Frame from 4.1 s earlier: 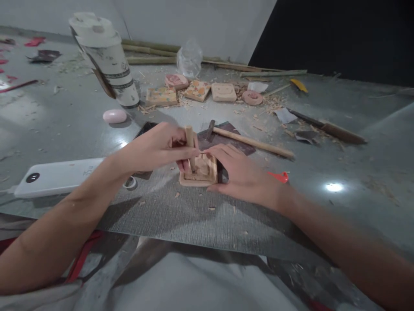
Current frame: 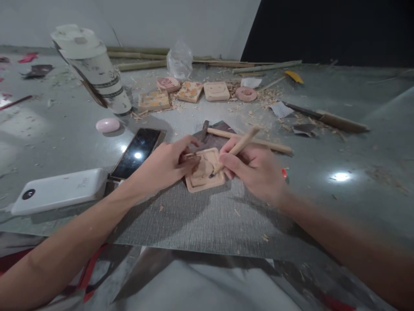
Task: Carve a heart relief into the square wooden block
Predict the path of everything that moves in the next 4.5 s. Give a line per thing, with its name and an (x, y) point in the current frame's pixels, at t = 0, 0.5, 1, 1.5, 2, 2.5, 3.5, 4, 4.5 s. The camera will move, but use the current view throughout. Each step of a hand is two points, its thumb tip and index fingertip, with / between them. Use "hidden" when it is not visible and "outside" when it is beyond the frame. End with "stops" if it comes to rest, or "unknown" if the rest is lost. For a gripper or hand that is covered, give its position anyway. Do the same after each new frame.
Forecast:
wooden-handled carving chisel: (234, 151) (199, 163) (191, 159) (192, 160) (195, 164) (198, 168) (200, 169) (199, 161) (191, 151)
small wooden-handled hammer: (245, 139) (245, 139) (245, 139) (245, 139) (245, 140) (250, 117) (261, 149) (235, 134) (241, 137)
left hand: (196, 160)/(200, 150) (208, 167)/(208, 165) (202, 157)/(195, 160) (205, 160)/(196, 162) unknown
right hand: (217, 153)/(222, 166) (196, 182)/(208, 176) (211, 157)/(214, 162) (209, 158)/(214, 163) (239, 134)/(239, 137) (251, 120)/(269, 132) (277, 144)/(307, 164) (233, 134)/(234, 133) (200, 190)/(197, 160)

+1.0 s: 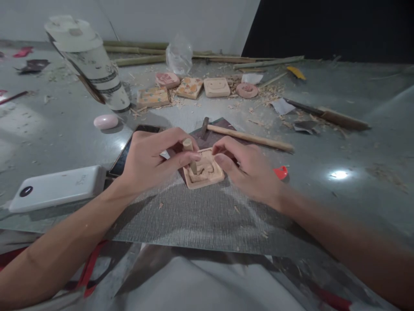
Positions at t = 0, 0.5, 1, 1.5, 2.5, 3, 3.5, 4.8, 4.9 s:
wooden-handled carving chisel: (191, 155) (191, 156) (195, 161) (198, 165) (200, 166) (199, 158) (191, 148) (190, 155) (189, 153)
small wooden-handled hammer: (246, 136) (246, 136) (246, 137) (251, 113) (262, 145) (236, 131) (241, 133) stops
right hand: (211, 153)/(214, 159) (209, 155)/(214, 160) (240, 131)/(239, 134) (251, 117)/(270, 129) (279, 140)/(309, 160) (233, 130)/(235, 130) (200, 187)/(197, 157) stops

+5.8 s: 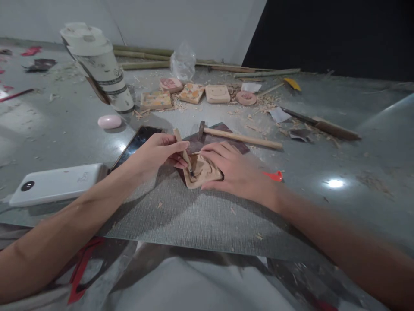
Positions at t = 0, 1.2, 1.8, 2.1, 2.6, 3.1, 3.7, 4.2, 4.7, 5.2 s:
square wooden block with heart carving: (202, 170) (203, 172) (201, 171) (203, 172) (202, 172) (202, 173) (201, 170) (198, 169) (209, 157) (214, 139)
wooden-handled carving chisel: (184, 152) (187, 154) (186, 154) (187, 159) (185, 155) (194, 162) (190, 150) (197, 148) (274, 138) (250, 145)
left hand: (195, 144)/(187, 155) (195, 145)/(189, 156) (192, 141)/(185, 142) (186, 144)/(185, 142) (186, 142)/(181, 141) (192, 146)/(192, 144) (193, 127)/(181, 136) (203, 126)/(191, 139) (209, 176)/(212, 140) (207, 140)/(204, 135)
right hand: (197, 189)/(194, 159) (199, 188)/(194, 159) (198, 190)/(195, 159) (198, 190)/(195, 158) (197, 190)/(195, 161) (198, 189)/(197, 162) (196, 195)/(197, 161) (214, 168)/(211, 168) (263, 110)/(262, 136) (223, 143)/(224, 152)

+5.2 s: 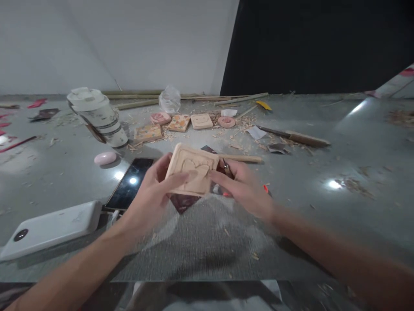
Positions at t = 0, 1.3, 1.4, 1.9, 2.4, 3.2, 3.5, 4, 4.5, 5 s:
square wooden block with heart carving: (191, 171) (184, 184) (184, 183) (186, 183) (185, 184) (187, 189) (187, 189) (189, 190) (185, 186) (184, 186)
wooden-handled carving chisel: (226, 168) (220, 180) (214, 181) (211, 182) (214, 183) (205, 187) (206, 188) (205, 187) (213, 175) (209, 185)
left hand: (188, 171)/(186, 165) (169, 168)/(194, 148) (170, 171)/(195, 150) (177, 178)/(199, 153) (174, 171)/(198, 154) (177, 184)/(200, 158) (182, 185)/(199, 158) (184, 186)/(194, 159) (168, 177)/(188, 152) (175, 183)/(193, 155)
right hand: (203, 170)/(207, 177) (213, 183)/(213, 183) (214, 183)/(214, 188) (214, 184)/(211, 192) (215, 185)/(211, 189) (206, 189)/(207, 204) (205, 190)/(211, 207) (206, 187)/(208, 201) (206, 173)/(205, 189) (211, 184)/(213, 199)

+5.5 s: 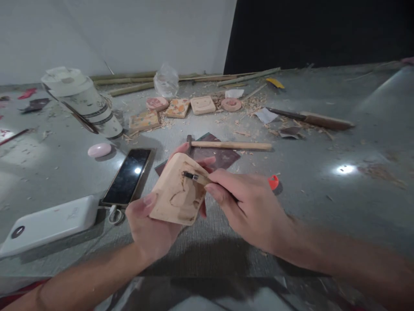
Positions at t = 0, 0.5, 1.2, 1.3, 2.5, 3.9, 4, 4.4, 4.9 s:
square wooden block with heart carving: (179, 189) (181, 189) (184, 188) (183, 186) (181, 189) (181, 196) (183, 194) (188, 183) (190, 185)
wooden-handled carving chisel: (206, 181) (205, 182) (205, 179) (207, 179) (209, 180) (209, 190) (210, 194) (212, 177) (211, 178)
left hand: (165, 186)/(186, 142) (175, 185)/(194, 143) (175, 186)/(186, 145) (177, 188)/(185, 145) (162, 181)/(190, 141) (177, 203)/(203, 153) unknown
right hand: (208, 186)/(212, 206) (206, 184)/(213, 204) (205, 180)/(213, 198) (205, 180)/(214, 199) (212, 182)/(218, 195) (204, 190)/(219, 209) (203, 192)/(219, 212) (211, 179)/(220, 191) (212, 180)/(218, 191)

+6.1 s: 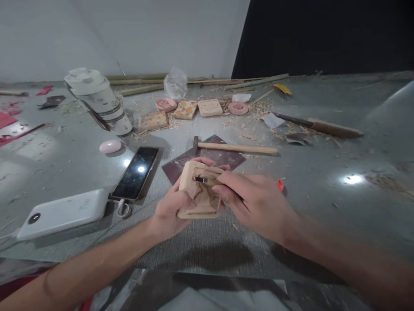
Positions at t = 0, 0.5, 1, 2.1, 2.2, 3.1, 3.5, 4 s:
wooden-handled carving chisel: (215, 183) (217, 179) (227, 171) (220, 184) (218, 185) stops
left hand: (196, 207)/(212, 165) (198, 201)/(211, 163) (193, 195)/(207, 159) (201, 209)/(207, 162) (201, 210)/(208, 164) (200, 216)/(210, 167) (201, 215)/(211, 169) (203, 207)/(206, 164)
right hand: (215, 186)/(224, 200) (218, 181)/(225, 192) (224, 170)/(231, 186) (220, 185)/(227, 200) (218, 186)/(227, 202) (217, 189)/(225, 204) (215, 188)/(225, 204) (209, 184)/(225, 203)

